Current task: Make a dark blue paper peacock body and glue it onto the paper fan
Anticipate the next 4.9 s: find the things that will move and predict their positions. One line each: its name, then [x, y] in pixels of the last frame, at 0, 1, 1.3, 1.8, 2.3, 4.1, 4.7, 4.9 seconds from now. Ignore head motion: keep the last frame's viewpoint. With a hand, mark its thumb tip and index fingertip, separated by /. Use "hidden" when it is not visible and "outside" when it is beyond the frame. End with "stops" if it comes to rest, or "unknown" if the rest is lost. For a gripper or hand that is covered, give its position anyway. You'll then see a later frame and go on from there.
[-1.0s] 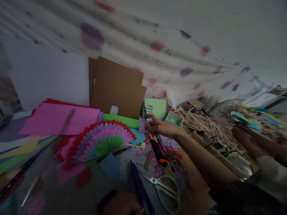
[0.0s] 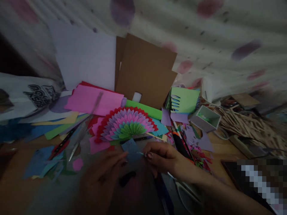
thin light blue tweezers: [141, 154] [140, 162] [137, 165] [136, 167] [142, 154] [119, 166] [132, 164] [142, 157]
left hand: [122, 160]/[129, 156] [104, 159]/[108, 158] [124, 171]/[134, 163] [116, 169]/[125, 162] [107, 163]/[111, 160] unknown
right hand: [145, 154]/[148, 165] [143, 161]/[149, 177] [140, 166]/[146, 183] [139, 166]/[145, 184] [122, 173]/[125, 173] [126, 165]/[103, 175] [121, 166]/[111, 177] [135, 144]/[138, 155]

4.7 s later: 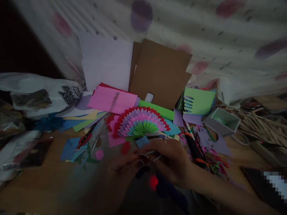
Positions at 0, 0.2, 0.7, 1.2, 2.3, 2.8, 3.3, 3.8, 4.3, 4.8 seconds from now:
thin light blue tweezers: [152, 155] [161, 149] [148, 158] [145, 173] [141, 172] [141, 172] [143, 176] [141, 174] [143, 172] [144, 176]
left hand: [141, 159]/[147, 158] [142, 158]/[147, 157] [134, 165]/[139, 161] [145, 179]/[150, 170] unknown
right hand: [145, 155]/[136, 162] [155, 137]/[158, 148] [152, 158]/[148, 170] [152, 175]/[160, 193] [144, 175]/[156, 194] [143, 175]/[150, 192] [146, 178]/[147, 202] [144, 176]/[154, 197] [145, 174]/[150, 197] [147, 176]/[152, 197]

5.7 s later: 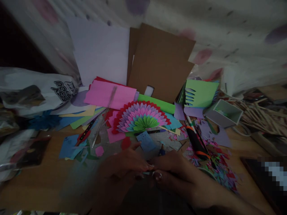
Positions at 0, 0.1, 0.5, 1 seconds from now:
thin light blue tweezers: [148, 173] [148, 175] [148, 172] [187, 160]
left hand: [144, 173]/[150, 172] [145, 174]/[151, 172] [148, 176]/[151, 168] [143, 190]/[145, 194]
right hand: [150, 178]/[161, 195] [151, 177]/[162, 194] [151, 176]/[165, 194] [189, 163]/[190, 183]

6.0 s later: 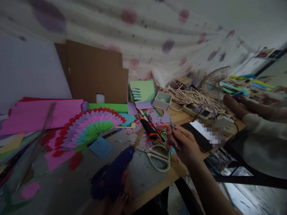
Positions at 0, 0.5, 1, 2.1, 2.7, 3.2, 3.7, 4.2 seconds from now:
dark blue paper peacock body: hidden [99, 176] [99, 176] [53, 188] [41, 199] [45, 200] stops
thin light blue tweezers: [172, 125] [199, 136] [210, 157] hidden [64, 186] [71, 180] [73, 179] [71, 181]
right hand: [171, 128]/[168, 135] [198, 139]/[191, 147] [212, 166]/[202, 177] unknown

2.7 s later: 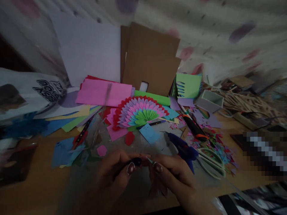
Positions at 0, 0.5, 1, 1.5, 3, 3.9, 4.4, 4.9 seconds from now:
dark blue paper peacock body: [130, 164] [130, 166] [130, 164] [130, 164] [130, 163] [127, 157] [129, 159] [131, 157]
thin light blue tweezers: [150, 161] [150, 158] [150, 157] [150, 158] [150, 159] [151, 154] [151, 155] [145, 152]
left hand: [133, 161]/[137, 171] [135, 163]/[138, 169] [136, 162]/[137, 169] [136, 162]/[139, 166] [136, 160]/[139, 166] [130, 153]/[133, 163] [134, 154]/[133, 167] [129, 153]/[127, 162]
right hand: [153, 163]/[156, 189] [152, 157]/[158, 184] [151, 158]/[157, 183] [153, 158]/[159, 184] [157, 165]/[159, 181] [157, 160]/[154, 172] [157, 160]/[153, 173] [157, 155]/[146, 147]

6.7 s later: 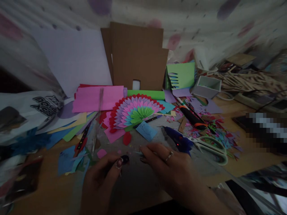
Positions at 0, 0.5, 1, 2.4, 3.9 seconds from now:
dark blue paper peacock body: [124, 160] [124, 162] [126, 158] [140, 184] hidden
thin light blue tweezers: [139, 153] [137, 156] [157, 138] [152, 160] [175, 189]
left hand: [121, 160]/[122, 165] [122, 161]/[123, 171] [122, 161]/[122, 158] [136, 170]/[135, 180] [147, 154]/[150, 155]
right hand: [149, 156]/[140, 155] [150, 155]/[142, 162] [161, 143]/[152, 147] [156, 157]/[154, 163] [182, 190]/[179, 188]

